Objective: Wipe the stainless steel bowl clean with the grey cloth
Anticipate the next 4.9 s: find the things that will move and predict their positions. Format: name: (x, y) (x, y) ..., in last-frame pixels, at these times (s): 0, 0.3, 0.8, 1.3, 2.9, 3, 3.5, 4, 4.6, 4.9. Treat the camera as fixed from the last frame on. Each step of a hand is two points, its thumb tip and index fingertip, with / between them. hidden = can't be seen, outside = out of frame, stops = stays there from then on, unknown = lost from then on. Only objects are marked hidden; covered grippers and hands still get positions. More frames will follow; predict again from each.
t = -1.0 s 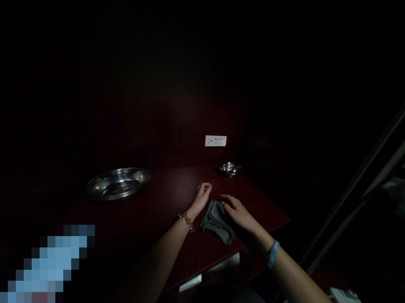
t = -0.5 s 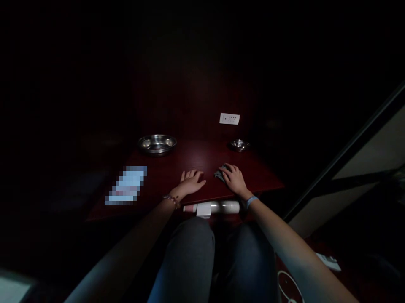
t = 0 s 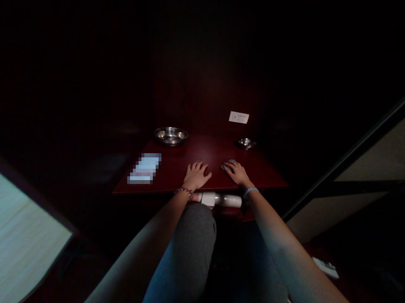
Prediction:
stainless steel bowl: (171, 135) (171, 135) (171, 135) (171, 135) (173, 135) (175, 134) (174, 130) (232, 156) (221, 171) (220, 170)
grey cloth: (226, 167) (226, 167) (226, 167) (226, 167) (226, 167) (226, 167) (226, 167) (254, 161) (245, 164) (246, 162)
left hand: (211, 173)/(209, 166) (212, 173)/(208, 166) (212, 173)/(208, 165) (200, 164)/(200, 159) (176, 135)/(170, 135) (176, 133)/(172, 133) (181, 126)/(179, 125) (223, 172)/(225, 174) (217, 185)/(216, 188) (218, 187)/(220, 186)
right hand: (225, 169)/(224, 164) (226, 169)/(225, 164) (227, 169)/(225, 164) (224, 175)/(223, 164) (227, 173)/(225, 167) (228, 173)/(225, 166) (227, 173)/(225, 167) (247, 161)/(244, 161) (250, 161)/(246, 160) (253, 160)/(246, 158)

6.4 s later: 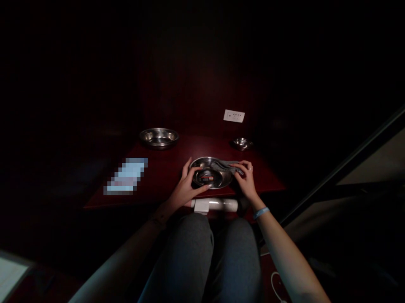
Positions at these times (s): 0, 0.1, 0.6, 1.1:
left hand: (207, 187)/(203, 171) (208, 187)/(204, 171) (207, 184)/(203, 165) (204, 185)/(193, 160)
right hand: (236, 172)/(232, 167) (238, 171)/(235, 166) (234, 170)/(232, 165) (226, 175)/(227, 162)

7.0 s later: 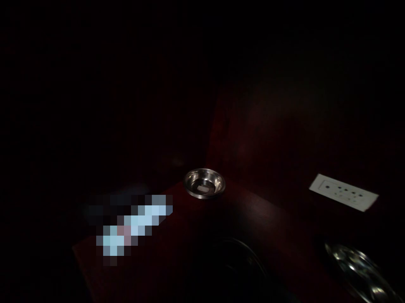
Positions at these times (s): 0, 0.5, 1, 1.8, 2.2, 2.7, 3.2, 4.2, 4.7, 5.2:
stainless steel bowl: (231, 274) (231, 274) (231, 274) (238, 276) (244, 278) (241, 269) (244, 281) (258, 262) (264, 255) (263, 255)
grey cloth: hidden outside outside (268, 287) outside outside outside (244, 302) (251, 300) (251, 302)

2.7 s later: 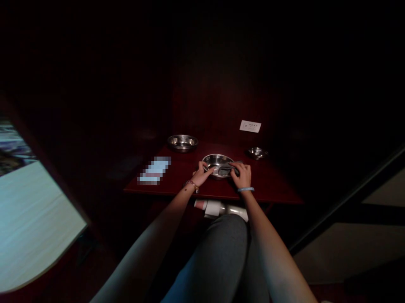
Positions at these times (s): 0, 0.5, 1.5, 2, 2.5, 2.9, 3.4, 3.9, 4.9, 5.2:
stainless steel bowl: (218, 166) (221, 166) (224, 162) stops
grey cloth: (228, 169) (226, 175) (223, 173) (225, 172) (225, 173) (225, 172) (224, 173) stops
right hand: (233, 171)/(230, 166) (228, 174)/(228, 172) (222, 178)/(222, 169) (224, 176)/(223, 169) (223, 176)/(223, 168) (224, 176)/(223, 168) (224, 176)/(223, 168) (219, 182)/(216, 171) stops

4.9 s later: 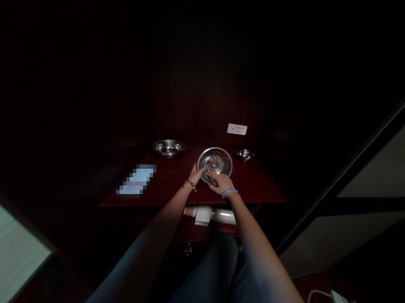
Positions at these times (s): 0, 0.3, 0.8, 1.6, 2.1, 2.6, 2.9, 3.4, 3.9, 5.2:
right hand: (209, 186)/(206, 174) (208, 184)/(206, 174) (208, 183)/(207, 174) (209, 182)/(207, 174) (210, 182)/(207, 173) (210, 182)/(208, 173) (213, 180)/(209, 174) (216, 180)/(215, 173) (215, 180)/(216, 174) (208, 189)/(207, 172)

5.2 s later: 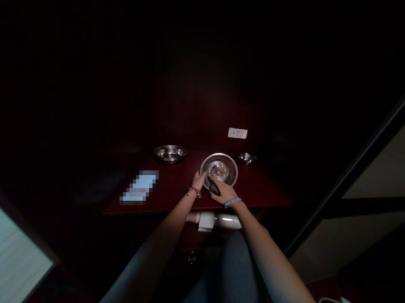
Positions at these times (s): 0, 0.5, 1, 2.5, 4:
stainless steel bowl: (218, 172) (221, 171) (214, 170) (216, 163) (214, 163)
grey cloth: (211, 185) (213, 187) (211, 182) (224, 171) (208, 174)
right hand: (212, 194)/(210, 176) (214, 194)/(210, 180) (208, 186)/(208, 181) (220, 180)/(221, 166) (210, 184)/(205, 173)

